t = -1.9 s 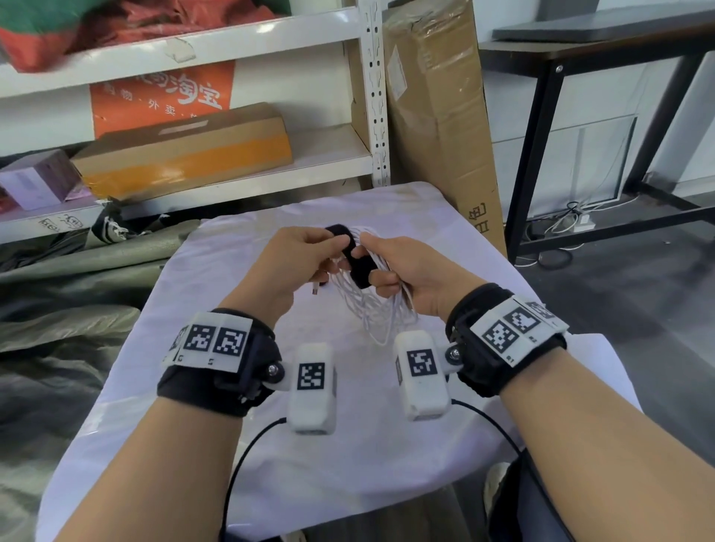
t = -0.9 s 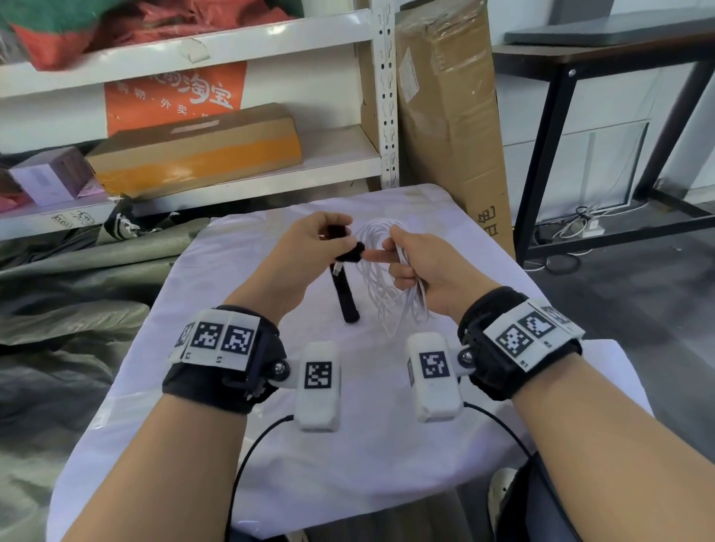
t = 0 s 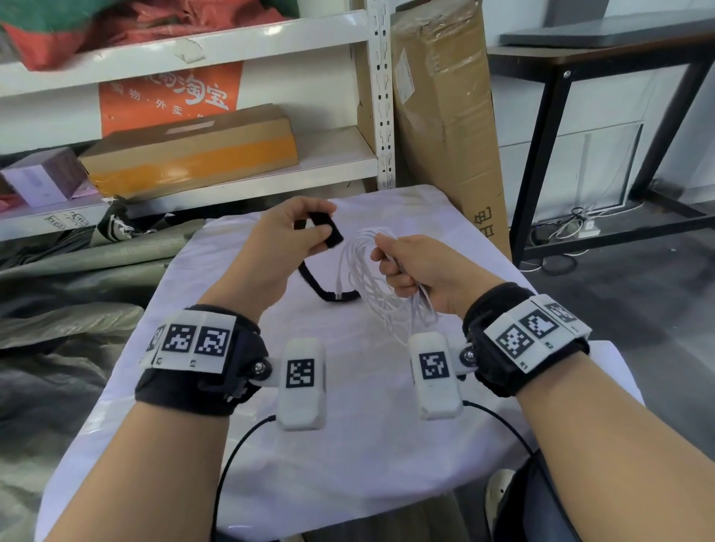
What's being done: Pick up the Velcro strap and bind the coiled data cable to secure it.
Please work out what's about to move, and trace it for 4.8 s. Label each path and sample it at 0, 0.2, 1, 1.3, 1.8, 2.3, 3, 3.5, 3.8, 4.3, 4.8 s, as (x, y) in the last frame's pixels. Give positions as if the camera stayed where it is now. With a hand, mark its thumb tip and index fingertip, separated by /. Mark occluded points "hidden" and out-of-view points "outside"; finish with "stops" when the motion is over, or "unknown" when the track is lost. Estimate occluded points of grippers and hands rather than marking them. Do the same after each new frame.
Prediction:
black Velcro strap: (320, 242) (363, 235) (377, 247) (386, 252) (377, 253) (377, 278) (376, 276) (375, 273) (369, 277) (376, 271) (374, 252)
coiled white data cable: (382, 284) (380, 293) (387, 300) (391, 300) (391, 301) (388, 303) (385, 305) (386, 309) (385, 309) (388, 303) (393, 302)
left hand: (326, 229)/(337, 212) (361, 246)/(379, 217) (391, 276)/(406, 231) (377, 240)/(398, 223) (381, 261)/(389, 230) (380, 262)/(391, 250) (378, 263)/(376, 259) (374, 269)/(378, 233) (358, 298)/(380, 238) (379, 268)/(385, 240) (370, 234)/(388, 238)
right hand: (380, 236)/(377, 258) (364, 240)/(367, 275) (384, 238)/(379, 266) (393, 232)/(385, 264) (383, 233)/(388, 248) (366, 243)/(377, 245) (370, 250)/(369, 263) (373, 248)/(370, 268) (371, 251)/(372, 271) (378, 243)/(375, 260) (380, 246)/(387, 266)

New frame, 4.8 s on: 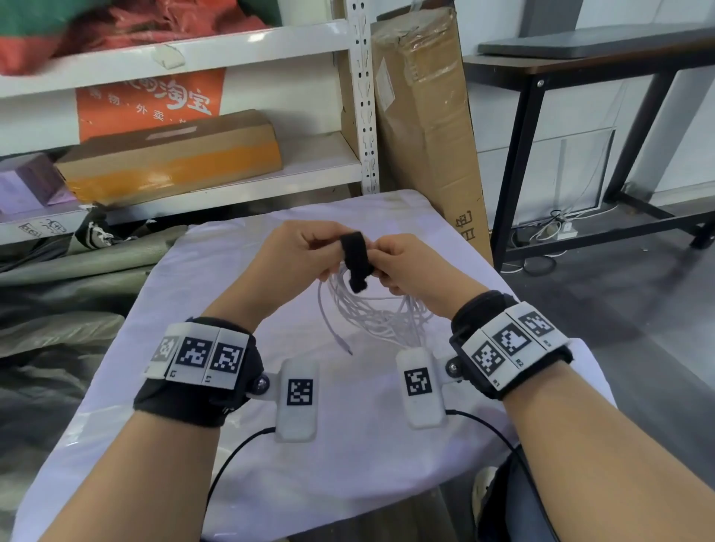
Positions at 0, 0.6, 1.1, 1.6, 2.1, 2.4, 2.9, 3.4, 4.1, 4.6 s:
black Velcro strap: (355, 257) (337, 256) (333, 265) (332, 283) (356, 265) (347, 265) (352, 269) (356, 265) (352, 247) (343, 262)
coiled white data cable: (374, 305) (360, 315) (361, 311) (356, 316) (368, 303) (363, 308) (368, 309) (369, 306) (366, 304) (360, 314)
left hand: (350, 239)/(368, 243) (324, 228)/(352, 231) (330, 241)/(348, 239) (341, 236)/(348, 227) (353, 261)/(357, 250) (352, 278)/(348, 261) (344, 289)/(351, 260) (369, 274)/(364, 242) (333, 210)/(357, 218) (331, 224)/(354, 229)
right hand: (361, 251)/(368, 270) (351, 274)/(336, 281) (338, 276)/(344, 263) (336, 276)/(332, 275) (358, 249)/(362, 252) (355, 255)/(357, 258) (354, 256)/(356, 258) (358, 251)/(361, 254) (360, 265)/(357, 263) (348, 275)/(343, 271)

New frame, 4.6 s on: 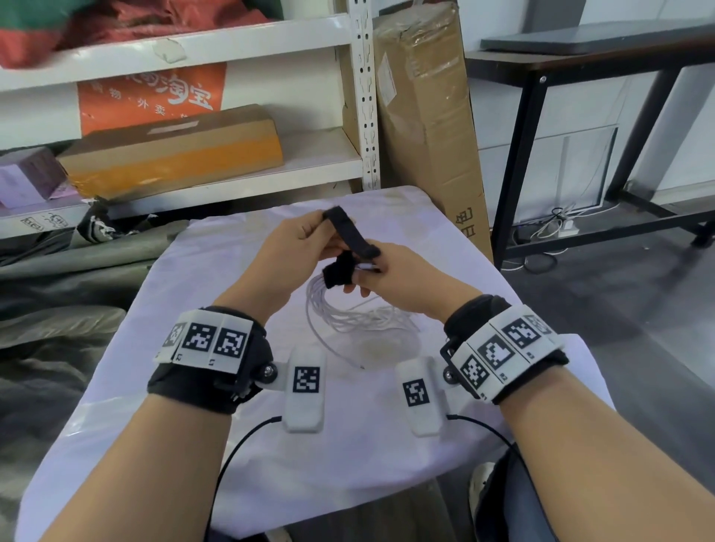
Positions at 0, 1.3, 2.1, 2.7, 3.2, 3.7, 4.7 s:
black Velcro strap: (343, 257) (343, 276) (358, 261) (354, 240) (355, 250) (332, 269) (327, 284)
left hand: (332, 219)/(355, 224) (344, 245)/(342, 241) (345, 268)/(363, 246) (358, 238)/(357, 244) (371, 231)/(370, 245) (341, 240)/(340, 261) (338, 265)/(342, 272)
right hand: (348, 270)/(343, 266) (343, 270)/(346, 260) (359, 242)/(370, 242) (364, 248)/(359, 244) (360, 262)/(348, 263) (344, 279)/(345, 260) (338, 285)/(328, 265)

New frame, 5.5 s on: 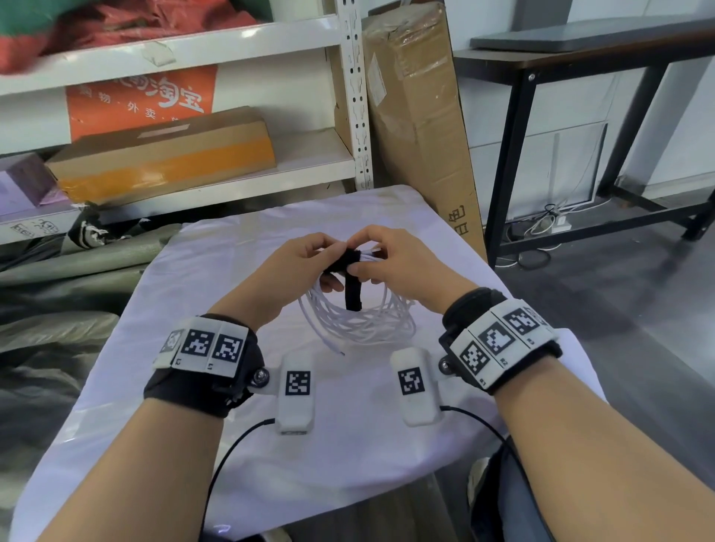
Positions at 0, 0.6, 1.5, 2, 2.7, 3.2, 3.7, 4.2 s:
black Velcro strap: (347, 268) (352, 263) (338, 247) (331, 266) (320, 235) (306, 244) (273, 241) (277, 245)
coiled white data cable: (357, 305) (363, 301) (354, 294) (355, 302) (347, 266) (337, 279) (305, 265) (297, 262)
left hand: (344, 243)/(351, 254) (353, 272)/(357, 253) (330, 221)/(340, 219) (329, 241)/(322, 241) (312, 217)/(321, 228) (289, 233)/(301, 239) (251, 233)/(268, 239) (222, 255)/(208, 241)
right hand: (350, 265)/(346, 250) (358, 253)/(362, 244) (361, 254)/(344, 248) (349, 264)/(347, 258) (355, 252)/(363, 244) (352, 267)/(352, 264) (325, 257)/(325, 252) (314, 246)/(322, 242)

